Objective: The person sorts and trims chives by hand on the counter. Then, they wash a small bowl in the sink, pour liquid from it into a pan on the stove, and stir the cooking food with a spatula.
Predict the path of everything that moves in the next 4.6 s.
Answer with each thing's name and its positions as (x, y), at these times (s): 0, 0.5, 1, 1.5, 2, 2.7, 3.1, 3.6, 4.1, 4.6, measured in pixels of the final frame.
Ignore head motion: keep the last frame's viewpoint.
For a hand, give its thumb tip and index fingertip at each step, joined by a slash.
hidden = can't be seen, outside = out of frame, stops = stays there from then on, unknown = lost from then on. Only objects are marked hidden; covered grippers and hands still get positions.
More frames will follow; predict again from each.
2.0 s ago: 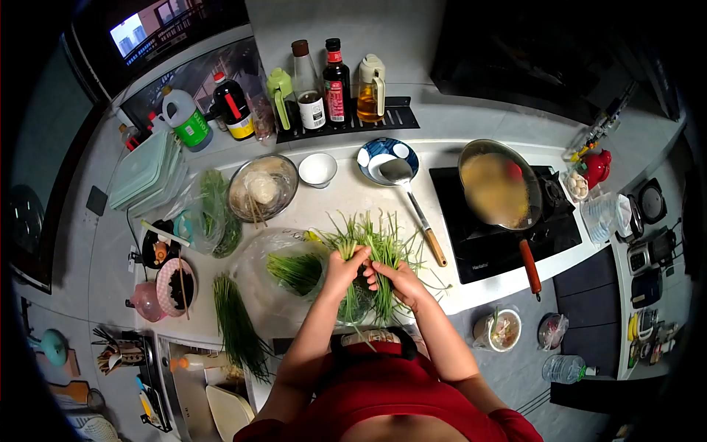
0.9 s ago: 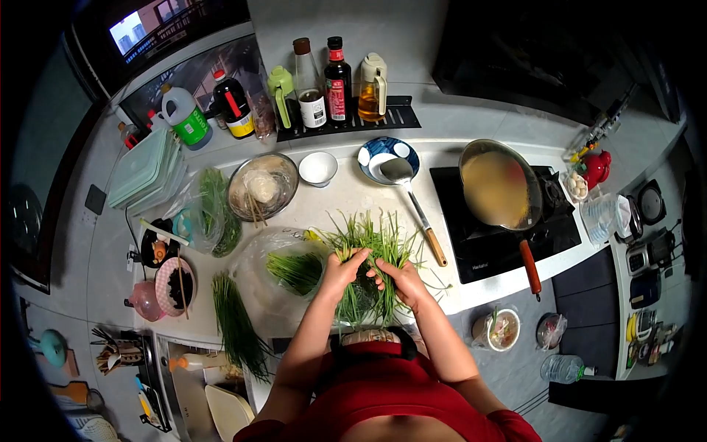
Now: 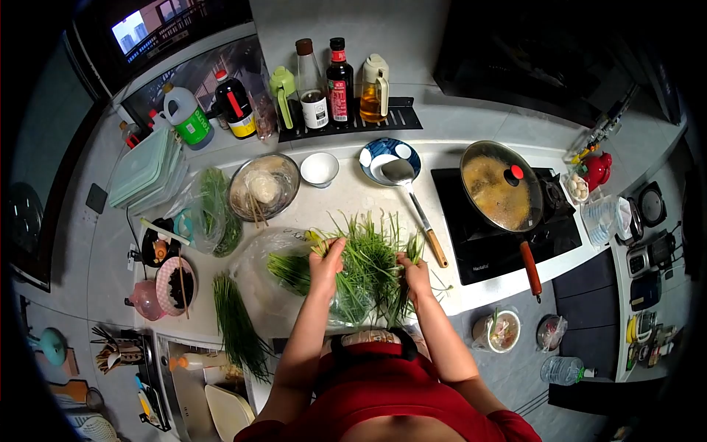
left hand: (342, 239)/(342, 245) (360, 248)/(360, 252) (359, 249)/(361, 254) (353, 247)/(360, 250) (365, 251)/(364, 252) (355, 246)/(352, 244) (363, 247)/(367, 253) (363, 247)/(362, 252) (350, 241)/(360, 247) (364, 248)/(370, 251)
right hand: (401, 254)/(396, 255) (370, 260)/(370, 258) (376, 259)/(374, 260) (379, 256)/(375, 257) (380, 260)/(375, 259) (380, 261)/(377, 262) (373, 266)/(373, 267) (375, 264)/(372, 264) stops

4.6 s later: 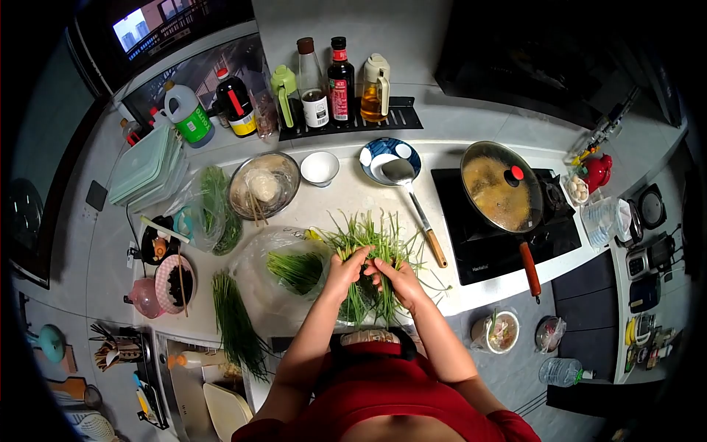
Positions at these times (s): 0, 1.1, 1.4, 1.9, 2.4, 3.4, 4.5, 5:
left hand: (366, 248)/(371, 251) (369, 249)/(363, 243) (382, 262)/(380, 259) (356, 247)/(350, 247) (380, 256)/(378, 259) (364, 247)/(364, 252) (346, 235)/(346, 241) (357, 243)/(364, 245)

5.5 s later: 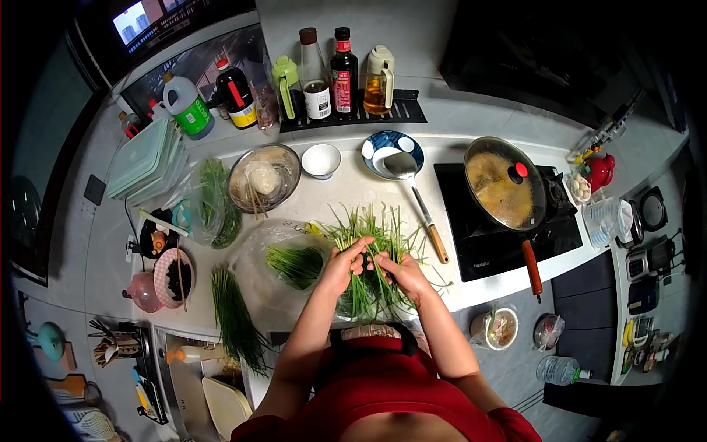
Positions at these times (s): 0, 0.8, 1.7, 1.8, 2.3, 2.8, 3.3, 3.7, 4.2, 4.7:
left hand: (361, 242)/(371, 242) (348, 233)/(343, 233) (355, 236)/(355, 240) (364, 238)/(365, 242) (383, 247)/(381, 252) (369, 241)/(368, 250) (381, 247)/(380, 248) (366, 240)/(364, 242) (371, 244)/(369, 247) (365, 240)/(361, 242)
right hand: (379, 256)/(376, 262) (382, 262)/(380, 265) (383, 260)/(379, 262) (383, 260)/(379, 262) (385, 259)/(375, 266) (386, 256)/(379, 259) (381, 257)/(372, 268) (392, 246)/(381, 250) (381, 254)/(377, 255) (383, 255)/(383, 255)

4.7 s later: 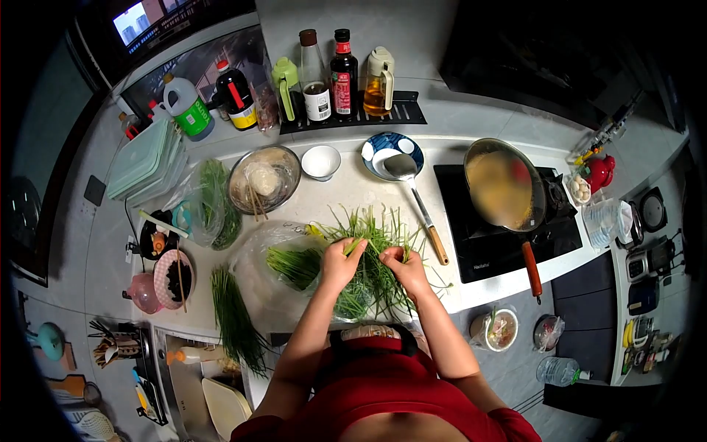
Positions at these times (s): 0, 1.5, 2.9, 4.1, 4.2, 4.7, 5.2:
left hand: (364, 242)/(360, 243) (368, 242)/(366, 251) (391, 259)/(388, 257) (370, 243)/(366, 240) (372, 243)/(369, 243) (359, 242)/(356, 245) (363, 248)/(361, 250)
right hand: (382, 257)/(383, 256) (385, 256)/(377, 262) (396, 239)/(376, 240) (384, 260)/(383, 256) (382, 262)/(380, 258) (386, 259)/(382, 262) (378, 265)/(374, 273)

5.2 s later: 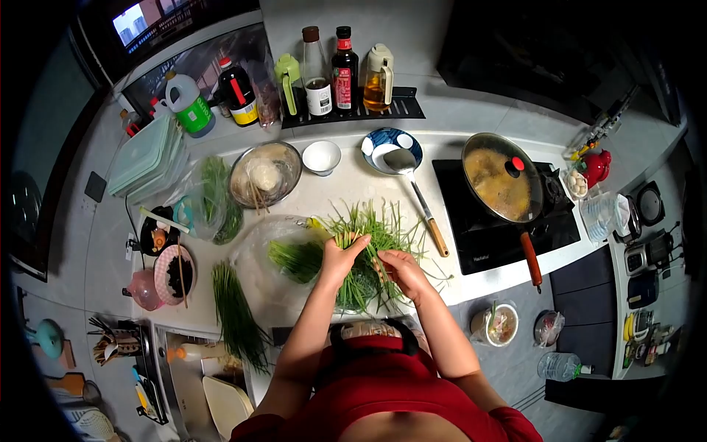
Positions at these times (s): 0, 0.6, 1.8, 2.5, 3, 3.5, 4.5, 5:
bunch of green chives: (349, 269) (348, 265) (436, 247) (453, 245) (454, 244) (455, 243) (436, 233) (433, 241)
left hand: (365, 236)/(364, 239) (354, 227)/(355, 230) (406, 216)/(413, 217) (437, 244)/(436, 245) (431, 245)/(429, 236) (415, 237)/(412, 230) (434, 256)/(431, 273) (411, 262)/(412, 257)
right hand: (380, 253)/(377, 261) (392, 251)/(386, 256) (432, 234)/(428, 240) (449, 221)/(445, 228) (447, 224)/(441, 224) (446, 231)/(444, 232) (470, 201)/(463, 217) (465, 207)/(459, 224)

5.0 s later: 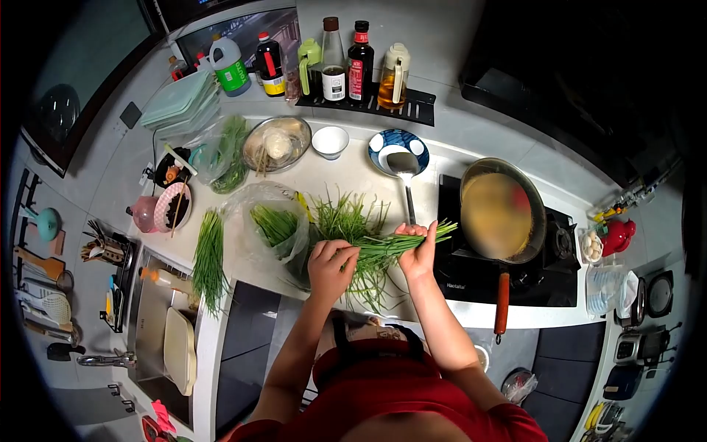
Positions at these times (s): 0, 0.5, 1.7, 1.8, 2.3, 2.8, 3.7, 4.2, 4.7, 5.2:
bunch of green chives: (392, 245) (389, 254) (405, 259) (404, 259) (403, 259) (402, 260) (398, 261) (405, 255) (408, 253) (401, 257)
left hand: (355, 254)/(356, 249) (354, 252)/(353, 250) (381, 266)/(378, 261) (378, 262)/(375, 257) (373, 263)/(372, 258) (358, 250)/(356, 248) (358, 246)/(358, 247) (373, 253)/(368, 250) (386, 263)/(386, 257) (356, 241)/(354, 236)
right hand: (438, 222)/(425, 237) (432, 232)/(421, 247) (429, 234)/(425, 227) (426, 236)/(422, 225) unknown

